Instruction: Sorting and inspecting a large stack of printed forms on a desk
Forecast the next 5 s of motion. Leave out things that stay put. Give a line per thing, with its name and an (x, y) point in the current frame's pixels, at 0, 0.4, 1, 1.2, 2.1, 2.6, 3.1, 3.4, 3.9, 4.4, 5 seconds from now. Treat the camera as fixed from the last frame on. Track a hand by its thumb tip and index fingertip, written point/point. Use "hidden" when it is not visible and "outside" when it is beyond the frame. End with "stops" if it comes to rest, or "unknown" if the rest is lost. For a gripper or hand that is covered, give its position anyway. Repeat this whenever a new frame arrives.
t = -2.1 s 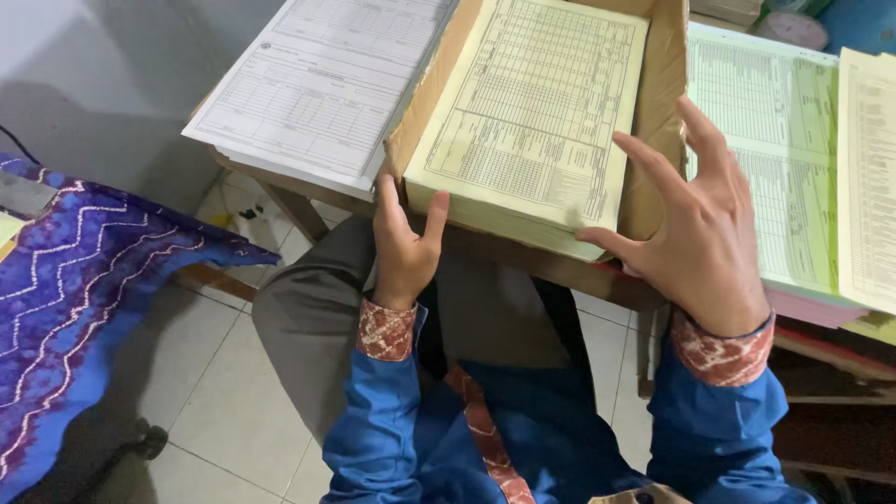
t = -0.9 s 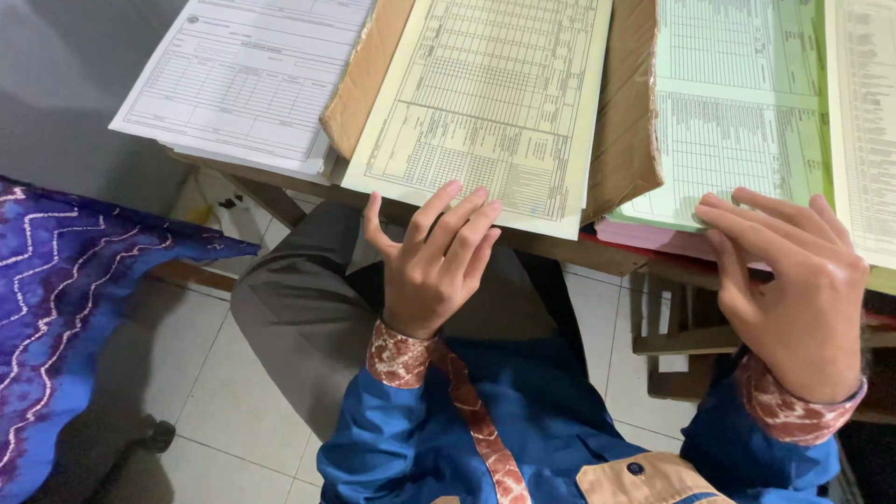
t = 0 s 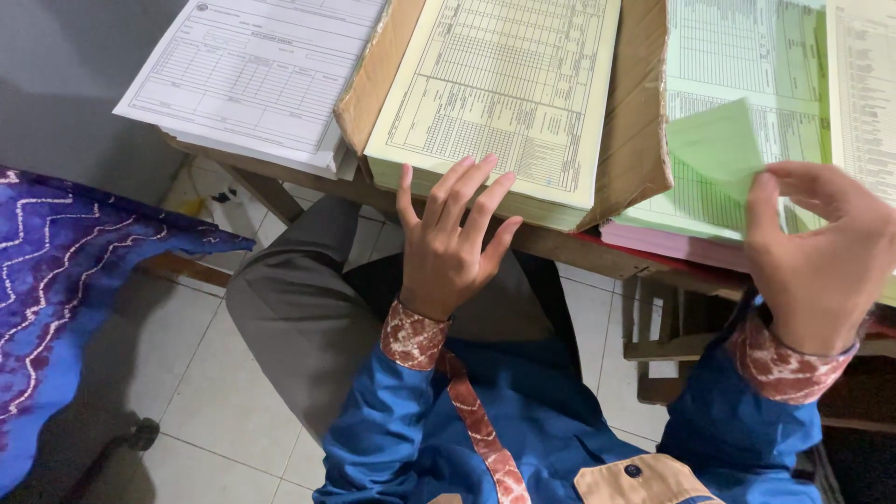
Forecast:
light green printed form: (742, 87) (802, 57) (627, 62) (539, 71) (521, 79) (525, 79) (525, 79) (525, 79) (525, 79) hidden hidden
white form with small tables: (259, 49) (259, 49) (259, 49) (259, 49) (259, 49) (259, 49) (289, 61) (274, 70) (433, 92) (520, 88) (521, 74)
left hand: (521, 213)/(513, 180) (529, 216)/(522, 182) (438, 212)/(406, 184) (437, 220)/(406, 195) (454, 199)/(372, 158) (425, 178)/(383, 148) (299, 162)/(311, 109) (262, 140)/(263, 117) (528, 190)/(528, 185) (574, 221)/(588, 207) (431, 184)/(366, 150)
right hand: (771, 173)/(769, 169) (891, 127)/(829, 197) (503, 139)/(494, 149) (468, 163)/(460, 170) (575, 203)/(653, 99) (572, 200)/(661, 99) (599, 175)/(670, 98) (604, 168)/(672, 98) (670, 179)/(674, 92) (603, 208)/(668, 101) (570, 217)/(654, 107)

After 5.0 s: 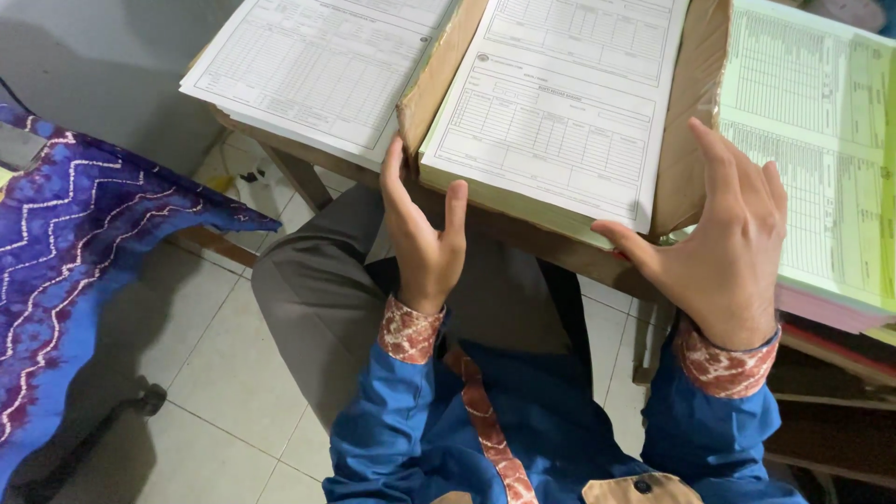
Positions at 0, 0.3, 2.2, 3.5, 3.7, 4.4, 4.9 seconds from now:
yellow form with long grid: hidden hidden (859, 88) (551, 95) (549, 96) (551, 110) (553, 95)
left hand: (458, 183)/(398, 143) (446, 161)/(410, 115) (452, 206)/(402, 162) (445, 150)/(407, 103) (437, 149)/(411, 110) (538, 214)/(548, 201) (540, 178)/(544, 179)
right hand: (594, 229)/(693, 127) (598, 227)/(691, 131) (849, 112)/(833, 70) (605, 211)/(692, 104) (603, 209)/(688, 109) (647, 196)/(691, 107) (650, 203)/(694, 105)

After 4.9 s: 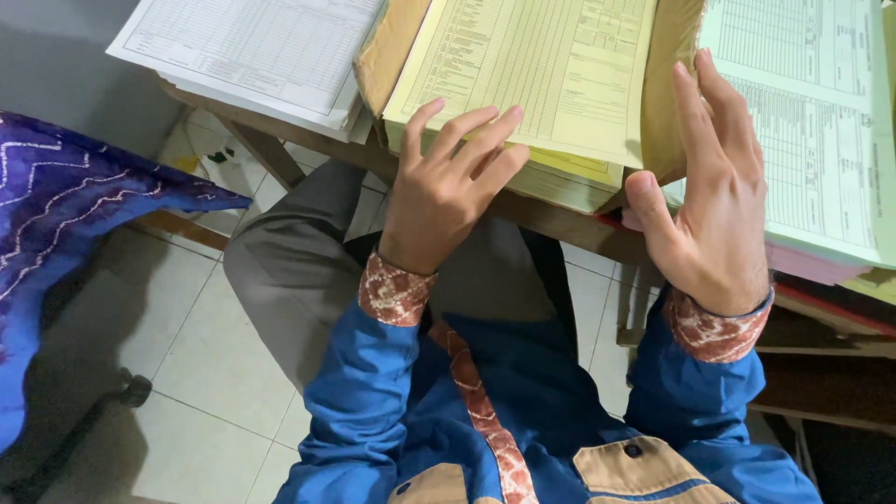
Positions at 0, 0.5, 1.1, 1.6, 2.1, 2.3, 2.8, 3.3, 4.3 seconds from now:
white form with small tables: hidden (607, 205) (494, 128) (498, 103) hidden hidden hidden hidden hidden
yellow form with long grid: (529, 56) (522, 57) (518, 81) (522, 75) (529, 66) stops
white form with large table: (245, 34) (245, 34) (245, 34) (245, 34) (245, 34) (245, 34) (245, 34) (245, 34) (217, 43)
left hand: (518, 149)/(522, 150) (497, 169)/(494, 181) (496, 211)/(495, 225) (520, 185)/(527, 185) (439, 173)/(367, 142) (428, 154)/(359, 114) (425, 135)/(377, 90) (416, 135)/(381, 102) (235, 93)/(243, 84)
right hand: (634, 173)/(679, 64) (668, 181)/(682, 69) (674, 185)/(684, 75) (671, 188)/(679, 74) (577, 210)/(679, 76) (579, 197)/(667, 79) (591, 184)/(670, 80) (592, 183)/(677, 79) (605, 176)/(645, 112)

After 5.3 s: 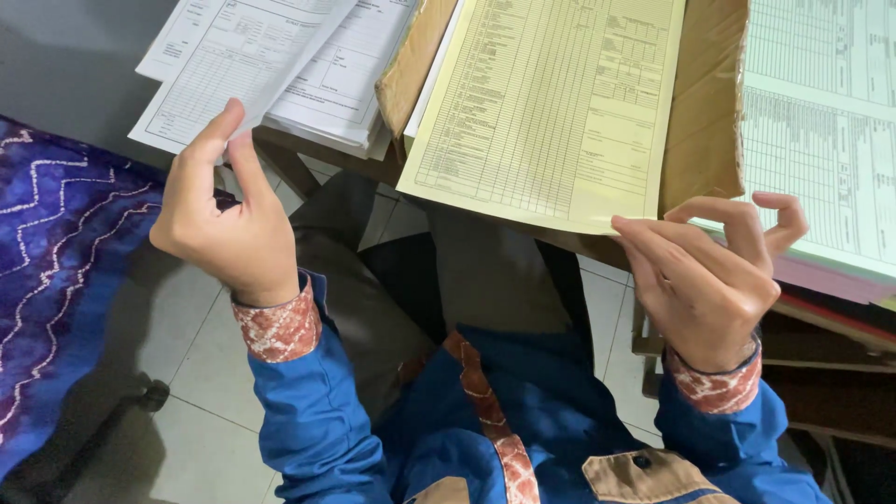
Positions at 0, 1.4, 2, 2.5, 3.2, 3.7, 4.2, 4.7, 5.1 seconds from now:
yellow form with long grid: (549, 91) (554, 73) (554, 73) (554, 73) (554, 73) hidden hidden hidden hidden
light green printed form: (823, 105) (831, 101) (823, 97) (760, 76) (662, 43) (556, 69) (560, 49) (550, 51) (550, 51)
white form with large table: (245, 49) (265, 47) (274, 37) (280, 24) stops
left hand: (228, 123)/(235, 115) (245, 147)/(264, 117) (285, 137)/(306, 90) (455, 163)/(434, 128) (424, 145)/(384, 132) (432, 176)/(390, 119) (443, 146)/(387, 92) (448, 165)/(393, 116) (323, 149)/(314, 111)
right hand: (619, 210)/(614, 225) (796, 231)/(772, 206) (806, 203)/(794, 184) unknown

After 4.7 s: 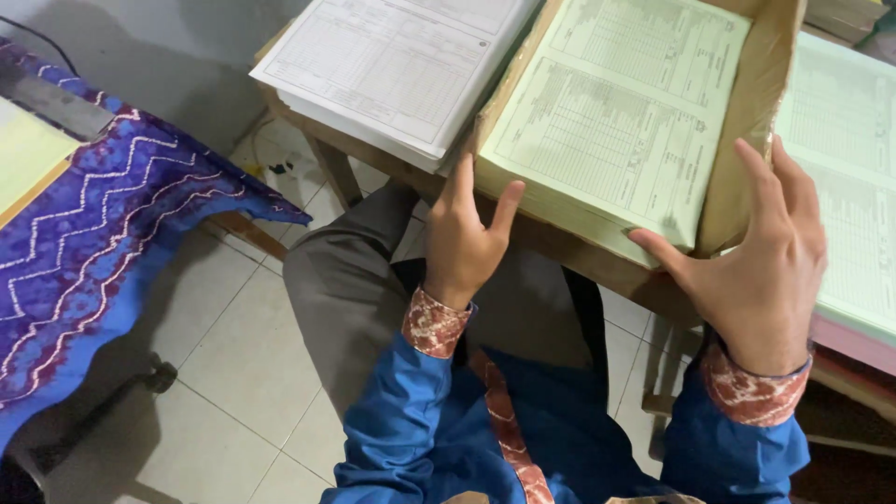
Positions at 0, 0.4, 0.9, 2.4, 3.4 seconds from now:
white form with large table: (399, 49) (399, 49) (387, 30) (619, 111) (613, 111)
left hand: (518, 186)/(474, 138) (413, 156)/(418, 123) (366, 116)/(368, 104) (616, 238)/(632, 216) (500, 190)/(458, 154)
right hand: (635, 234)/(746, 140) (637, 224)/(734, 149) (671, 206)/(724, 150) (651, 257)/(757, 149) (634, 233)/(746, 149)

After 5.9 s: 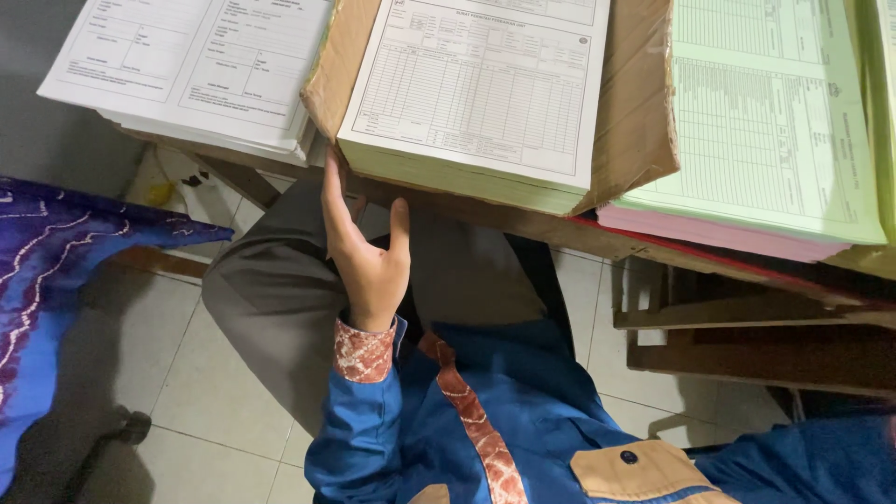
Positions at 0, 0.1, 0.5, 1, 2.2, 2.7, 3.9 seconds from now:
yellow four-panel form: hidden hidden hidden hidden (479, 94) (489, 36) (489, 36)
left hand: (398, 200)/(329, 153) (398, 200)/(328, 152) (396, 201)/(327, 154) (398, 205)/(328, 158) (379, 224)/(307, 172) (373, 184)/(322, 134) (401, 184)/(333, 140)

